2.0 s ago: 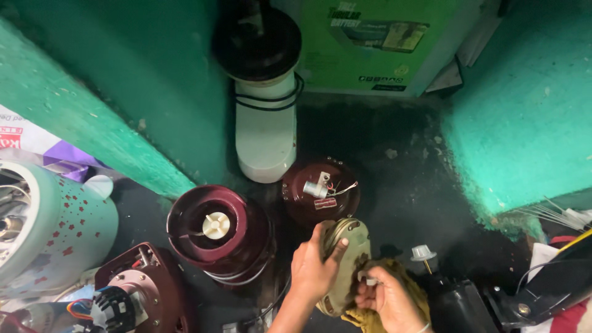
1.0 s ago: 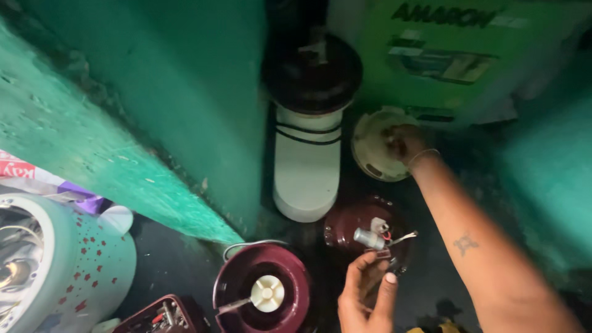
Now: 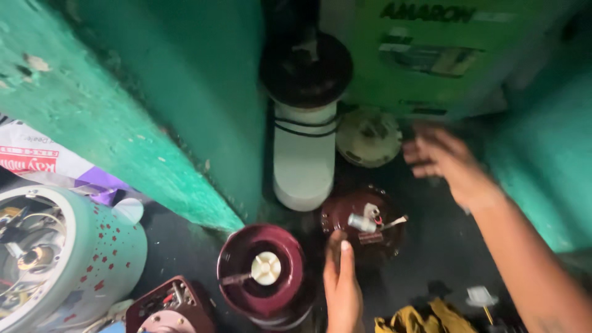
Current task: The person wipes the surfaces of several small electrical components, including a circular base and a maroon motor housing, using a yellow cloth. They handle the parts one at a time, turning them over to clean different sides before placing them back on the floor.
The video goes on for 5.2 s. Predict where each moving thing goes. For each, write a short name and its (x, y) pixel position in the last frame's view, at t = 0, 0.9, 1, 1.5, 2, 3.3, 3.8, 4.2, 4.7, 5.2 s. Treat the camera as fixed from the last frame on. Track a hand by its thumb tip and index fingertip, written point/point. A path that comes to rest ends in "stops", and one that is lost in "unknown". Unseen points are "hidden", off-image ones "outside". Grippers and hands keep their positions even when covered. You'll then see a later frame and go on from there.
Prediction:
maroon round fan motor: (364, 223) (364, 223) (364, 223) (356, 219) (384, 249) (430, 297) (427, 294) (431, 299) (430, 308) (437, 303)
yellow cloth: (424, 320) (424, 320) (424, 320) outside outside outside (427, 328) (434, 317) (442, 290) (421, 316)
left hand: (344, 244)/(339, 229) (362, 269)/(324, 257) (359, 268)/(324, 260) (332, 227)/(334, 233) (369, 243)/(345, 247) (428, 297)/(402, 257) (415, 303)/(398, 253) (420, 311)/(411, 261) (432, 312)/(421, 286) (429, 318)/(418, 269)
right hand: (426, 147)/(419, 135) outside/(433, 299) outside/(426, 298) outside/(426, 315) (460, 331)/(454, 319) (430, 284)/(423, 262) (416, 277)/(413, 266) (448, 271)/(448, 258) (437, 284)/(430, 263) (433, 272)/(423, 260)

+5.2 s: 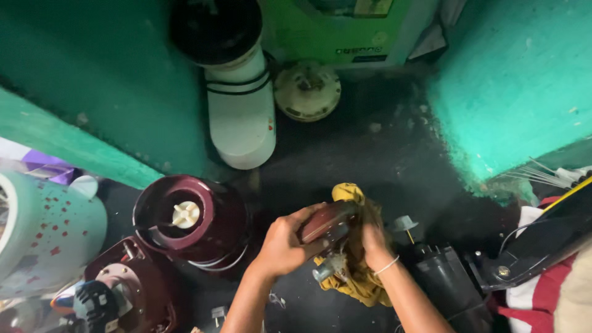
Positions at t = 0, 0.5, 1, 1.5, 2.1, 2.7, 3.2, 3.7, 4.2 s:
maroon round fan motor: (327, 229) (328, 236) (329, 231) (326, 256) (278, 200) (269, 198) (266, 197) (321, 206) (325, 239)
yellow cloth: (359, 254) (352, 220) (357, 258) (351, 226) (360, 254) (352, 247) (318, 294) (395, 209) (339, 219)
left hand: (327, 245)/(325, 204) (339, 247)/(333, 220) (332, 246)/(320, 209) (331, 239)/(323, 213) (261, 206)/(243, 184) (259, 201)/(239, 182) (262, 204)/(242, 184) (326, 212)/(303, 192) (336, 227)/(325, 212)
right hand: (369, 214)/(363, 204) (347, 215)/(347, 204) (367, 205)/(357, 203) (346, 239)/(335, 219) (323, 263)/(322, 238) (334, 233)/(349, 193) (326, 272)/(304, 275) (414, 204)/(421, 180) (341, 231)/(342, 198)

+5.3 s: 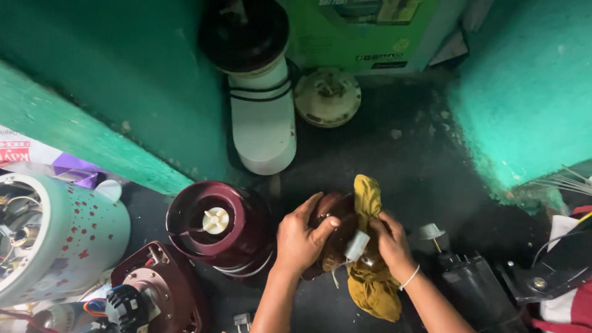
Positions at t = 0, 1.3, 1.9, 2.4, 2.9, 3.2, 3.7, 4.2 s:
maroon round fan motor: (333, 231) (365, 237) (356, 246) (360, 241) (353, 245) (366, 244) (364, 245) (361, 247)
yellow cloth: (372, 259) (382, 260) (378, 237) (377, 259) (371, 227) (380, 246) (376, 237) (375, 236)
left hand: (342, 219)/(320, 193) (365, 259)/(365, 208) (359, 260)/(357, 212) (360, 263)/(358, 209) (362, 256)/(353, 229) (372, 276)/(360, 221) (365, 270)/(359, 244) (356, 274)/(358, 225)
right hand: (371, 219)/(367, 216) (386, 203)/(380, 201) (378, 216)/(382, 215) (382, 209)/(371, 205) (365, 217)/(367, 206) (386, 203)/(367, 205) (353, 240)/(358, 235) (385, 210)/(380, 202)

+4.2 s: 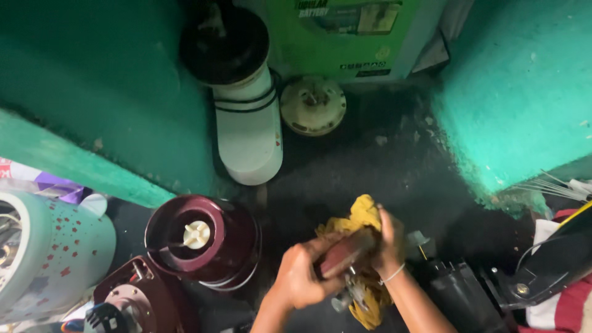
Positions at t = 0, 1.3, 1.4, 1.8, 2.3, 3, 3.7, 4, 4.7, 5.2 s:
maroon round fan motor: (346, 255) (345, 256) (348, 254) (339, 274) (321, 271) (318, 247) (315, 237) (326, 260) (331, 248) (300, 233)
yellow cloth: (363, 242) (362, 238) (364, 244) (359, 244) (374, 255) (367, 249) (363, 237) (370, 240) (384, 276) (383, 278)
left hand: (342, 283)/(343, 233) (349, 271)/(347, 237) (351, 277)/(348, 227) (347, 284)/(337, 272) (318, 251)/(311, 222) (310, 219)/(312, 205) (299, 211)/(307, 201) (319, 218)/(318, 210) (324, 228)/(312, 214) (290, 212)/(278, 202)
right hand: (371, 216)/(366, 208) (361, 216)/(363, 221) (375, 211)/(357, 212) (354, 240)/(366, 231) (349, 219)/(356, 216) (331, 262)/(338, 247) (321, 286)/(323, 278) (330, 249)/(332, 237) (368, 224)/(373, 212) (361, 230)/(360, 232)

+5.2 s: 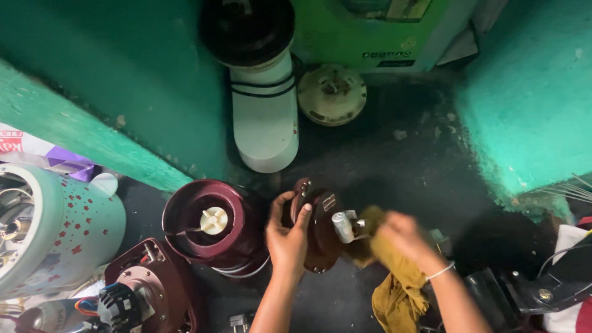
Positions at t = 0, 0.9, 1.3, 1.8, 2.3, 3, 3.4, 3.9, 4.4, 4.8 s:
maroon round fan motor: (317, 227) (324, 224) (339, 217) (338, 216) (338, 229) (362, 234) (330, 219) (322, 220) (327, 233) (322, 220)
yellow cloth: (396, 277) (380, 293) (354, 266) (358, 282) (380, 298) (390, 272) (389, 274) (366, 262) (365, 255) (365, 290)
left hand: (309, 205)/(296, 194) (316, 204)/(304, 194) (323, 207)/(326, 195) (328, 213)/(324, 203) (327, 216)/(317, 207) (366, 245)/(358, 215) (354, 217)/(332, 190) (318, 203)/(317, 188) (316, 201)/(320, 188) (313, 198)/(318, 186)
right hand: (376, 227)/(374, 229) (354, 277)/(349, 271) (343, 268)/(344, 242) (361, 283)/(356, 257) (390, 303)/(376, 281) (400, 216)/(389, 214) (398, 234)/(387, 235) (331, 260)/(323, 248) (348, 196)/(335, 195) (336, 270)/(337, 251)

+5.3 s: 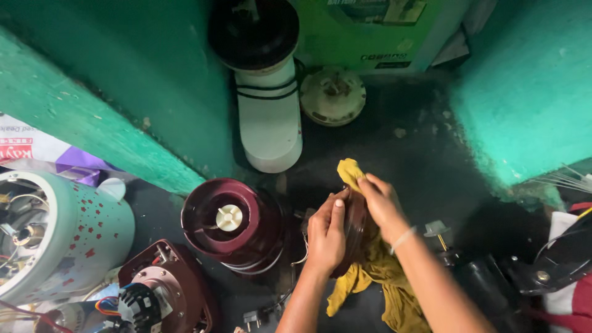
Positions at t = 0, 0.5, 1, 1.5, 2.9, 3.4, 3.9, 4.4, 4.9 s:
maroon round fan motor: (350, 231) (355, 242) (369, 231) (354, 225) (350, 222) stops
yellow cloth: (377, 264) (376, 247) (384, 273) (397, 271) stops
left hand: (339, 201)/(345, 191) (351, 200)/(358, 193) (375, 263)/(367, 212) (390, 272)/(401, 235) (342, 256)/(345, 245) (364, 252)/(368, 239) (373, 232)/(371, 229) (372, 227)/(373, 230) (371, 231)/(369, 231)
right hand: (360, 178)/(353, 180) (369, 220)/(372, 222) (374, 230)/(377, 205) (414, 228)/(406, 216) (382, 240)/(368, 211) (377, 235)/(377, 222) (381, 223)/(378, 220) (380, 225)/(380, 222) (376, 226)/(371, 221)

